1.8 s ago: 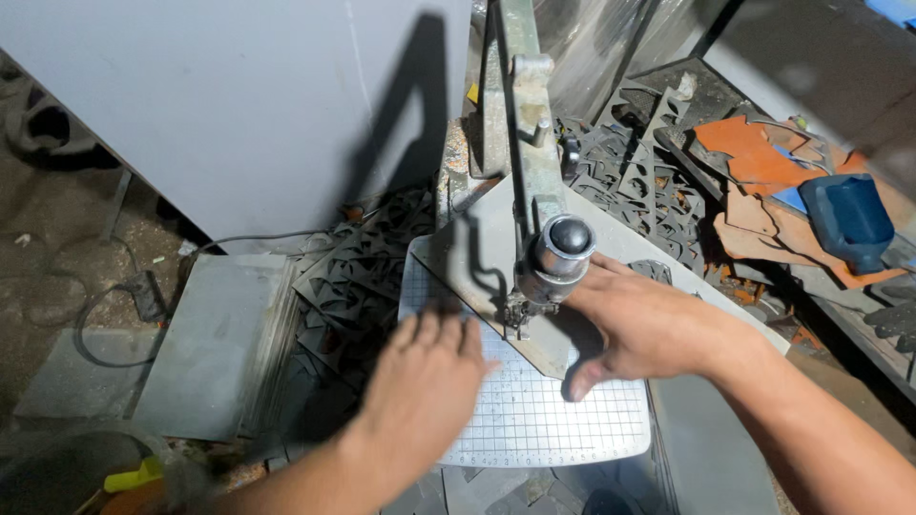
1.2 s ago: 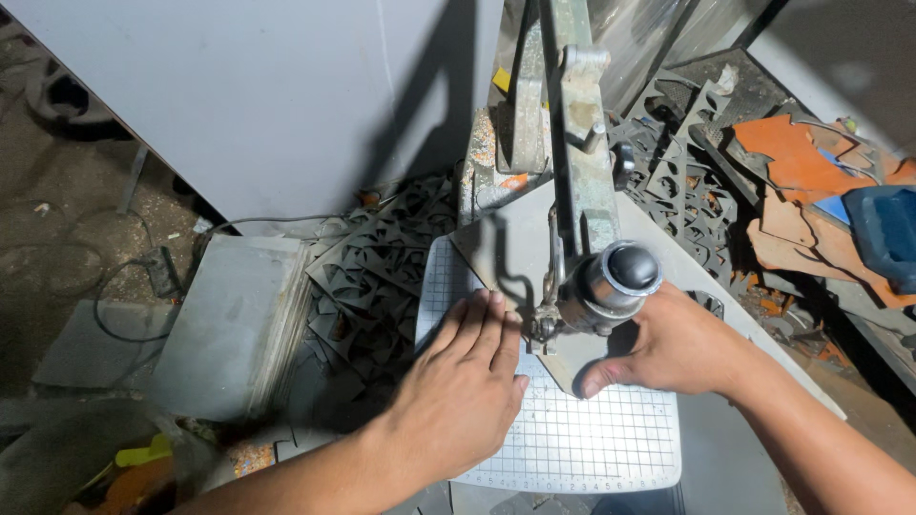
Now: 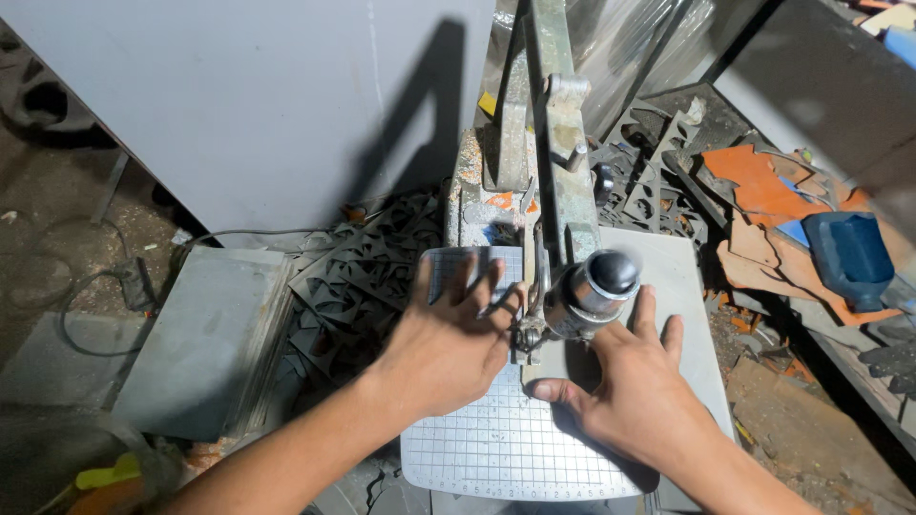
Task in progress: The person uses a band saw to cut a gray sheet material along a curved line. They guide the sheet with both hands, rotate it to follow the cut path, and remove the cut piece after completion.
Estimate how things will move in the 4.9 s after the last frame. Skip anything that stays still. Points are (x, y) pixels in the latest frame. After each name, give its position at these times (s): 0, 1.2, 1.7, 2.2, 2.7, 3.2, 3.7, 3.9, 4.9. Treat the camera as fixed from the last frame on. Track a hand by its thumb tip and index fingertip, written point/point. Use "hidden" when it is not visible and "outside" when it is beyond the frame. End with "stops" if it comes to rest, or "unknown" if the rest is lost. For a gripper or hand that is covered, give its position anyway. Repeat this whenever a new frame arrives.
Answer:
gray sheet with cutouts: (641, 315) (651, 387) (651, 382) (650, 377) (649, 365) (649, 357) (652, 299) (653, 292) (529, 263)
left hand: (505, 334)/(512, 288) (536, 478)/(496, 365) (553, 471)/(495, 354) (549, 455)/(499, 346) (550, 439)/(497, 338) (548, 429)/(498, 332) (547, 409)/(485, 289) (541, 401)/(486, 299) (508, 434)/(476, 369)
right hand: (537, 396)/(563, 317) (572, 422)/(573, 349) (567, 420)/(570, 344) (568, 411)/(570, 338) (564, 396)/(568, 332) (565, 388)/(569, 330) (570, 351)/(563, 314) (582, 348)/(574, 324) (671, 376)/(674, 353)

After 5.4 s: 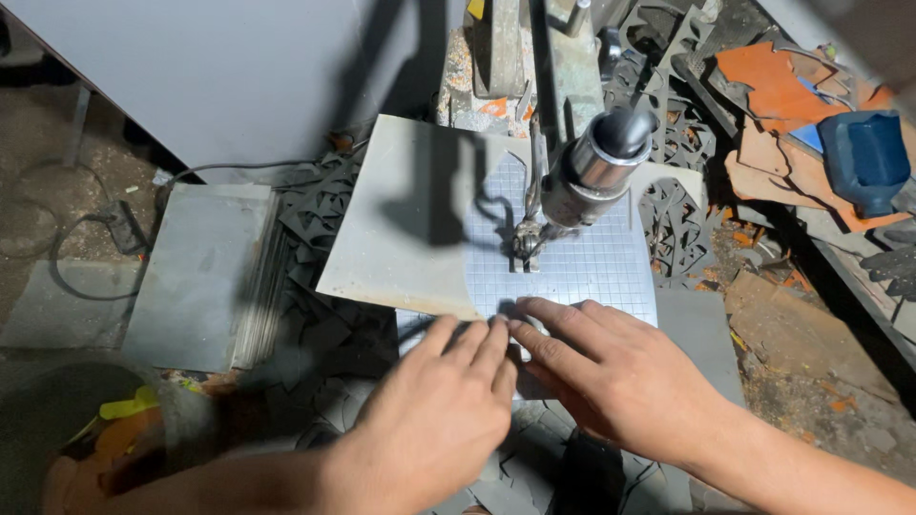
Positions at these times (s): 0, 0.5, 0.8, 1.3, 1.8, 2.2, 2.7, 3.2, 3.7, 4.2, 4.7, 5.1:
gray sheet with cutouts: (422, 215) (462, 243) (460, 251) (457, 250) (459, 241) (458, 231) (457, 219) (456, 212) (443, 207) (416, 211) (394, 221) (394, 223)
left hand: (478, 412)/(486, 357) (475, 364)/(476, 306) (504, 366)/(497, 310) (478, 364)/(483, 304) (476, 352)/(487, 297) (477, 337)/(487, 282) (479, 326)/(487, 269) (485, 313)/(488, 259) (491, 311)/(487, 257) (491, 323)/(483, 248) (505, 318)/(486, 244) (509, 307)/(487, 231)
right hand: (546, 387)/(520, 329) (572, 373)/(583, 339) (585, 339)/(601, 321) (561, 360)/(589, 348) (553, 352)/(581, 340) (550, 342)/(583, 331) (546, 325)/(580, 312) (545, 314)/(576, 299) (553, 298)/(574, 276) (556, 269)/(559, 244) (575, 242)/(560, 200) (564, 237)/(566, 215)

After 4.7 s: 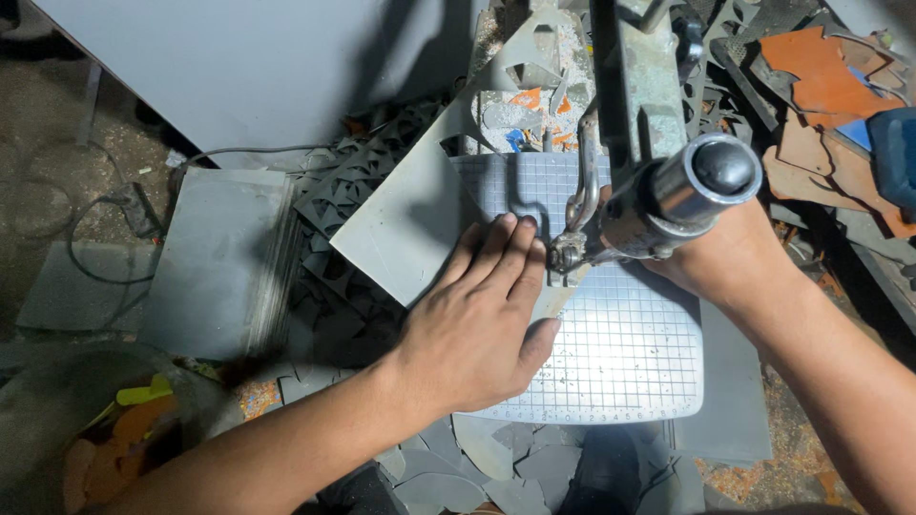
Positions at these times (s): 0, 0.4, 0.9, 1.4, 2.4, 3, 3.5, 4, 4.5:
gray sheet with cutouts: (429, 215) (428, 217) (427, 212) (427, 193) (564, 414) (558, 412) (555, 403) (559, 387) (566, 377)
left hand: (550, 327)/(530, 244) (555, 315)/(532, 230) (573, 317)/(530, 214) (585, 314)/(541, 179) outside/(538, 423) outside/(533, 381) outside/(534, 376) outside/(538, 361) outside/(547, 346)
right hand: (625, 243)/(613, 197) (612, 237)/(615, 212) (609, 212)/(616, 196) (633, 179)/(646, 174) (616, 376)/(612, 309) (596, 353)/(593, 282) (598, 348)/(596, 276) (606, 447)/(630, 350) (595, 429)/(630, 333)

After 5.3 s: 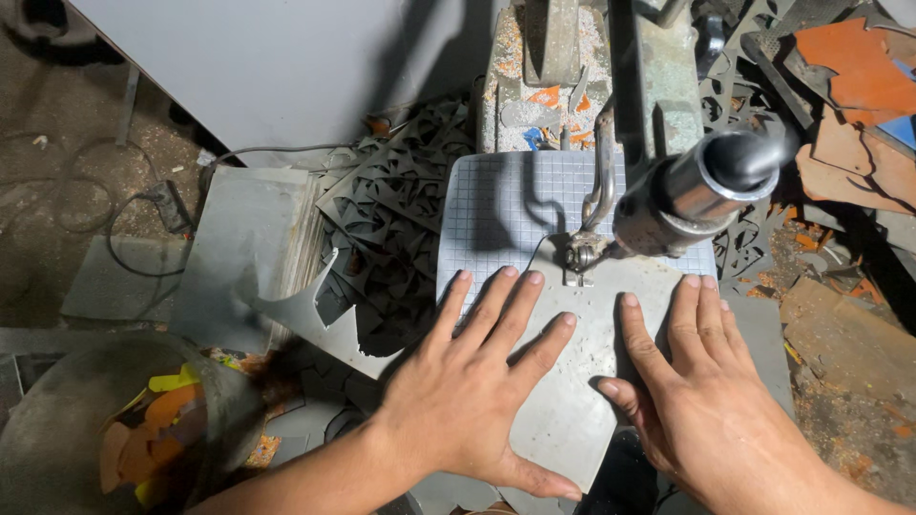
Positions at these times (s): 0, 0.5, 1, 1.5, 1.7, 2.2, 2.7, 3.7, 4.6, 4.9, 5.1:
gray sheet with cutouts: (575, 355) (577, 337) (575, 327) (582, 316) (592, 312) (586, 316) (569, 304) (574, 294) (571, 271) (570, 257) (568, 250)
left hand: (574, 499)/(560, 315) (565, 480)/(555, 287) (563, 459)/(547, 263) (610, 441)/(544, 252) (635, 428)/(545, 243) (543, 396)/(522, 277) (545, 406)/(519, 305) (550, 384)/(523, 288) (566, 358)/(530, 268) (572, 350)/(534, 264) (576, 343)/(538, 257)
right hand: (610, 384)/(634, 303) (607, 367)/(628, 284) (604, 348)/(624, 261) (616, 313)/(617, 257) (624, 298)/(621, 256) (619, 428)/(632, 326) (634, 408)/(630, 318) (623, 382)/(625, 299) (632, 352)/(624, 274) (629, 337)/(622, 262) (634, 327)/(626, 262)

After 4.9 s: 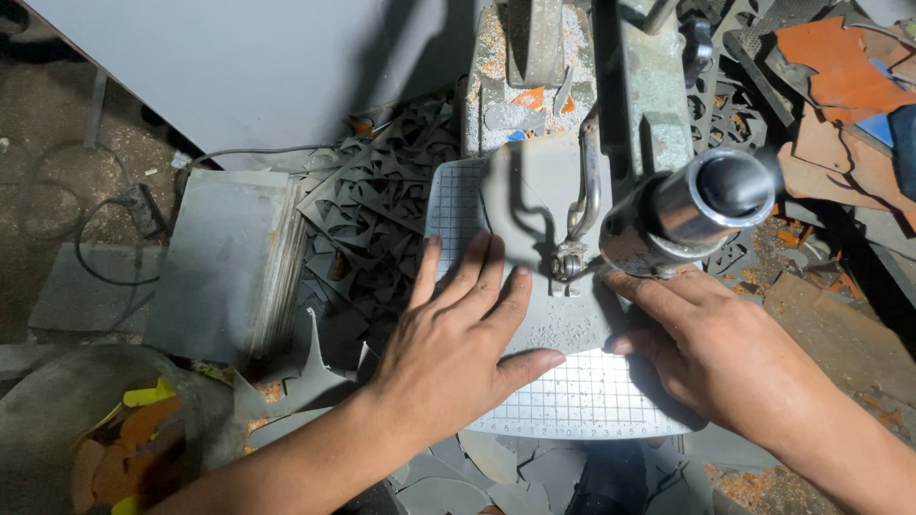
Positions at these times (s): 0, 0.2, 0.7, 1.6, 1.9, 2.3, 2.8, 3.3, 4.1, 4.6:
gray sheet with cutouts: (555, 265) (554, 258) (541, 239) (510, 229) (501, 218) (489, 214) (475, 219) (460, 250) (489, 289) (489, 280)
left hand: (558, 361)/(519, 272) (562, 354)/(523, 265) (558, 352)/(520, 264) (554, 327)/(522, 243) (514, 304)/(520, 265) (528, 311)/(502, 247) (542, 309)/(526, 229) (559, 316)/(508, 240) (492, 395)/(491, 356) (486, 372)/(489, 343)
right hand: (615, 346)/(609, 269) (621, 336)/(613, 269) (631, 311)/(625, 275) (642, 253)/(619, 243) (642, 236)/(626, 204) (635, 205)/(639, 198) (613, 195)/(615, 174) (580, 431)/(641, 383) (639, 345)/(683, 339) (635, 328)/(678, 322)

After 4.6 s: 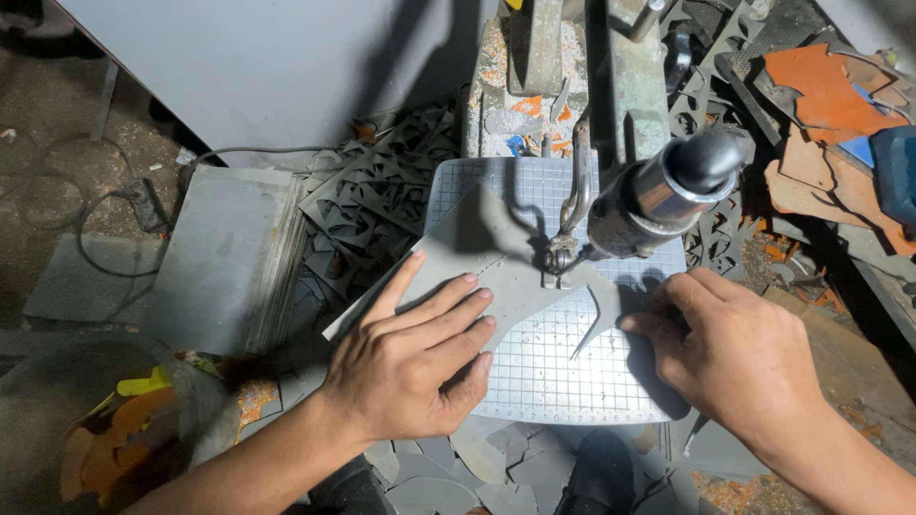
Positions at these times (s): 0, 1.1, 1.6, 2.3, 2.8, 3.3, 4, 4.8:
gray sheet with cutouts: (487, 272) (491, 208) (665, 265) (588, 318) (585, 305) (582, 297) (587, 283) (601, 280)
left hand: (483, 356)/(486, 330) (496, 302)/(513, 242) (572, 469)/(560, 405) (517, 379)/(518, 342) (513, 366)/(508, 339) (518, 356)/(506, 333) (524, 337)/(527, 316) (519, 301)/(507, 280)
right hand: (624, 322)/(665, 317) (644, 295)/(620, 274) (645, 444)/(646, 377) (603, 394)/(619, 291) (599, 371)/(611, 272) (613, 360)/(610, 260) (607, 339)/(621, 260) (631, 322)/(631, 273)

